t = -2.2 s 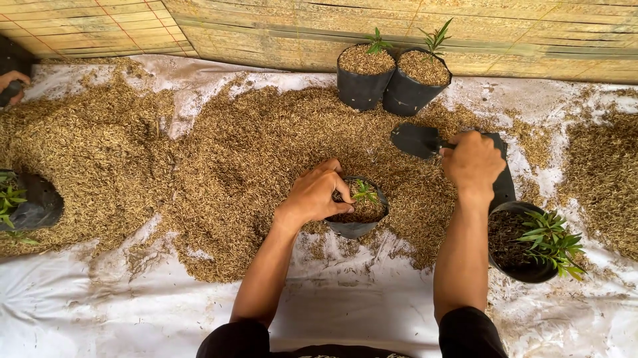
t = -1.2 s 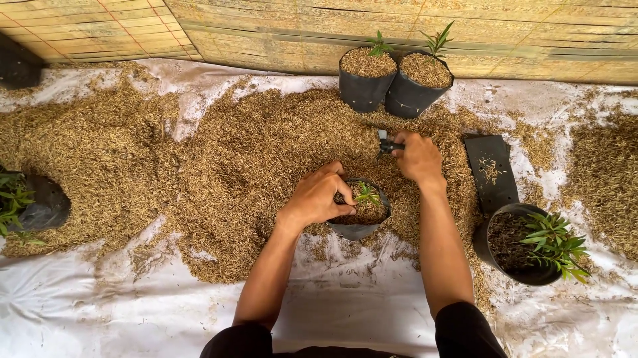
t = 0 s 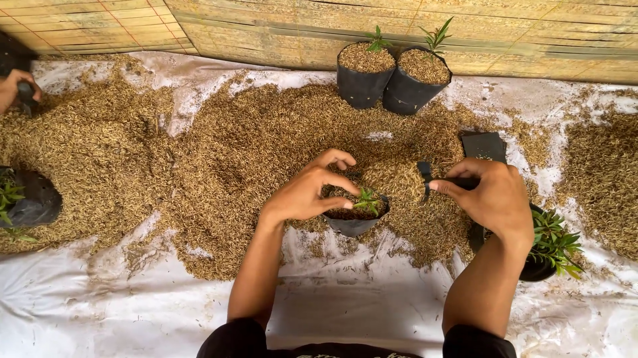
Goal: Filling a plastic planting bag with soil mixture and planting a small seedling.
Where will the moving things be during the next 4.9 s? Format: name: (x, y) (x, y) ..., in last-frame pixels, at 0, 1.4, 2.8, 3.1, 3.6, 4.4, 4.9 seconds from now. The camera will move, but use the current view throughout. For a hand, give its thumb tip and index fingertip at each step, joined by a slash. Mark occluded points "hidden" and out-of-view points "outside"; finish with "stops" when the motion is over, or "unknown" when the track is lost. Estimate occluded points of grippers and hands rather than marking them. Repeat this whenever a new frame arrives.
small black garden trowel: (429, 181) (396, 165) (374, 171) (373, 177) (365, 187) (393, 170) (408, 180)
left hand: (350, 207)/(355, 199) (338, 155)/(342, 156) (332, 152)/(376, 171) (324, 147)/(374, 173) (326, 151)/(375, 172) (331, 169)/(379, 172) (371, 214)/(383, 176)
right hand: (435, 186)/(448, 182) (403, 169)/(417, 152) (372, 174)/(373, 156) (375, 182)/(374, 165) (368, 195)/(366, 181) (397, 177)/(400, 159) (405, 185)/(413, 168)

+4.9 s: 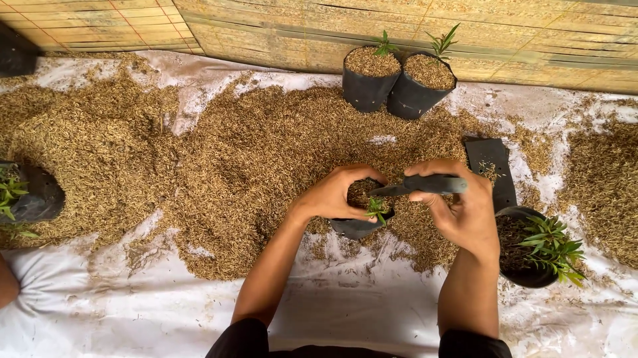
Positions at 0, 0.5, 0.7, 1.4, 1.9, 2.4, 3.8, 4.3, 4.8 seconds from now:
small black garden trowel: (414, 185) (420, 188) (419, 190) (421, 194) (415, 201) (423, 205) (394, 227) (419, 209) (430, 188)
left hand: (375, 218)/(387, 181) (359, 209)/(362, 196) (360, 207)/(364, 197) (357, 199)/(361, 195) (357, 198)/(360, 193) (351, 198)/(358, 192) (353, 198)/(360, 196) stops
right hand: (411, 191)/(419, 174) (418, 187)/(428, 172) (416, 189)/(427, 175) (419, 194)/(431, 180) (413, 201)/(424, 186) (417, 211)/(430, 198) (390, 234)/(393, 226) (417, 219)/(426, 206) (431, 192)/(444, 176)

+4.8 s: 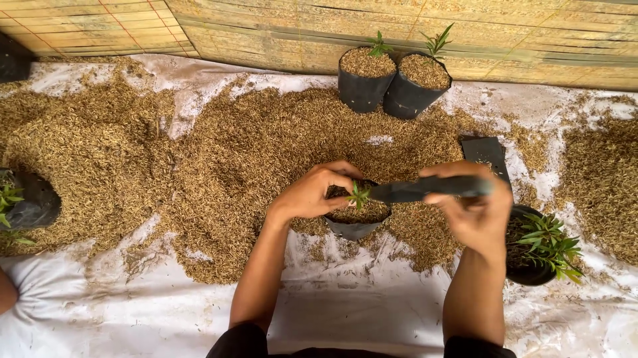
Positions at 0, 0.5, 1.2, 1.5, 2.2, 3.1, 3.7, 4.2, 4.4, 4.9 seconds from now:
small black garden trowel: (427, 188) (400, 141) (413, 151) (416, 157) (396, 163) (390, 173) (437, 161) (393, 135) (370, 144) (423, 151)
left hand: (351, 202)/(357, 199) (327, 164)/(332, 161) (338, 181)/(346, 177) (350, 194)/(355, 189) (337, 163)/(348, 167) (336, 156)/(376, 177) (338, 155)/(368, 170) (317, 137)/(332, 143) (315, 137)/(329, 145) (355, 190)/(361, 190)
right hand: (427, 192)/(440, 176) (411, 134)/(420, 127) (437, 137)/(439, 134) (439, 143)/(443, 137) (403, 162)/(413, 146) (397, 175)/(400, 161) (450, 162)/(466, 147) (406, 130)/(413, 124) (386, 135)/(391, 130) (453, 136)/(455, 132)

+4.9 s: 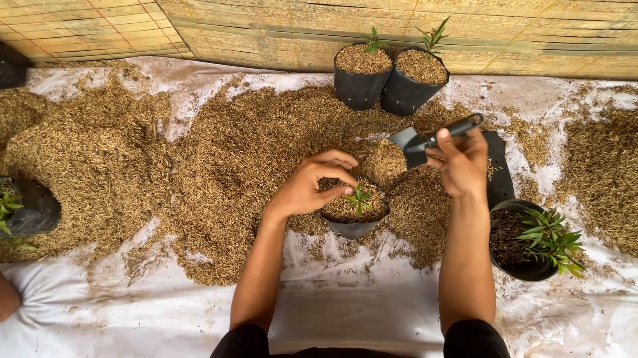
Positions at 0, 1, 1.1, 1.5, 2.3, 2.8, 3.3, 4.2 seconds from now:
small black garden trowel: (419, 146) (393, 156) (393, 156) (384, 163) (378, 169) (396, 166) (385, 165) (373, 189)
left hand: (349, 189)/(355, 188) (337, 162)/(342, 171) (339, 155)/(350, 168) (328, 150)/(368, 171) (330, 153)/(371, 176) (336, 155)/(376, 174) (327, 151)/(374, 168) (312, 150)/(369, 169)
right hand: (448, 130)/(450, 126) (401, 149)/(410, 134) (402, 151)/(412, 135) (392, 160)/(398, 143) (383, 168)/(384, 155) (403, 169)/(406, 154) (395, 162)/(398, 149) (377, 187)/(375, 175)

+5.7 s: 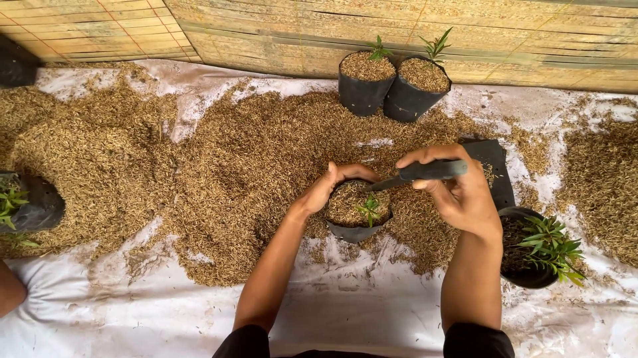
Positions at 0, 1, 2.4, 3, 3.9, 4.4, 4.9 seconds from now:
small black garden trowel: (409, 175) (406, 176) (403, 203) (419, 201) (426, 190) (421, 127) (372, 139)
left hand: (330, 158)/(379, 176) (356, 205)/(362, 184) (355, 204)/(358, 194) (353, 208)/(359, 199) (353, 208)/(357, 202) (321, 159)/(318, 157) (317, 154)/(320, 158)
right hand: (415, 175)/(419, 159) (412, 177)/(420, 162) (409, 208)/(417, 192) (424, 208)/(434, 193) (433, 197)/(448, 180) (438, 121)/(454, 104) (392, 127)/(397, 120)

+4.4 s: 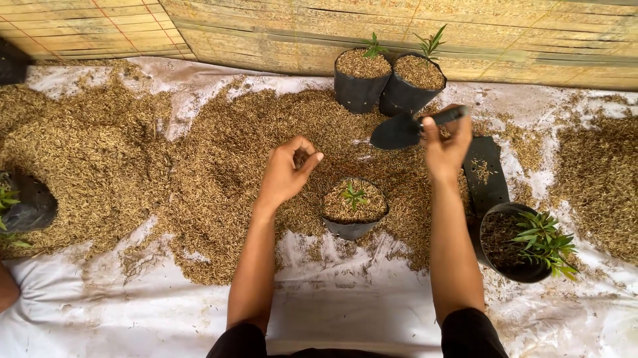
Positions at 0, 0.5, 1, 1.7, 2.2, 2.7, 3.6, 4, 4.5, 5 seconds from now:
small black garden trowel: (417, 126) (368, 139) (412, 150) (395, 155) (417, 169) (384, 173) (373, 173) (372, 175) (367, 182) (367, 170)
left hand: (317, 159)/(315, 157) (313, 154)/(316, 159) (334, 172)/(343, 172) (336, 172)/(342, 179) (342, 172)/(349, 178) (326, 151)/(365, 173) (327, 158)/(364, 175) (326, 161)/(364, 182) (319, 154)/(347, 193) (314, 153)/(342, 187)
right hand: (434, 121)/(449, 103) (388, 127)/(393, 120) (436, 136)/(439, 128) (407, 143)/(411, 132) (431, 174)/(440, 156) (377, 175)/(379, 164) (361, 169)/(367, 166) (360, 174)/(364, 169) (354, 183)/(353, 174) (356, 166)/(358, 160)

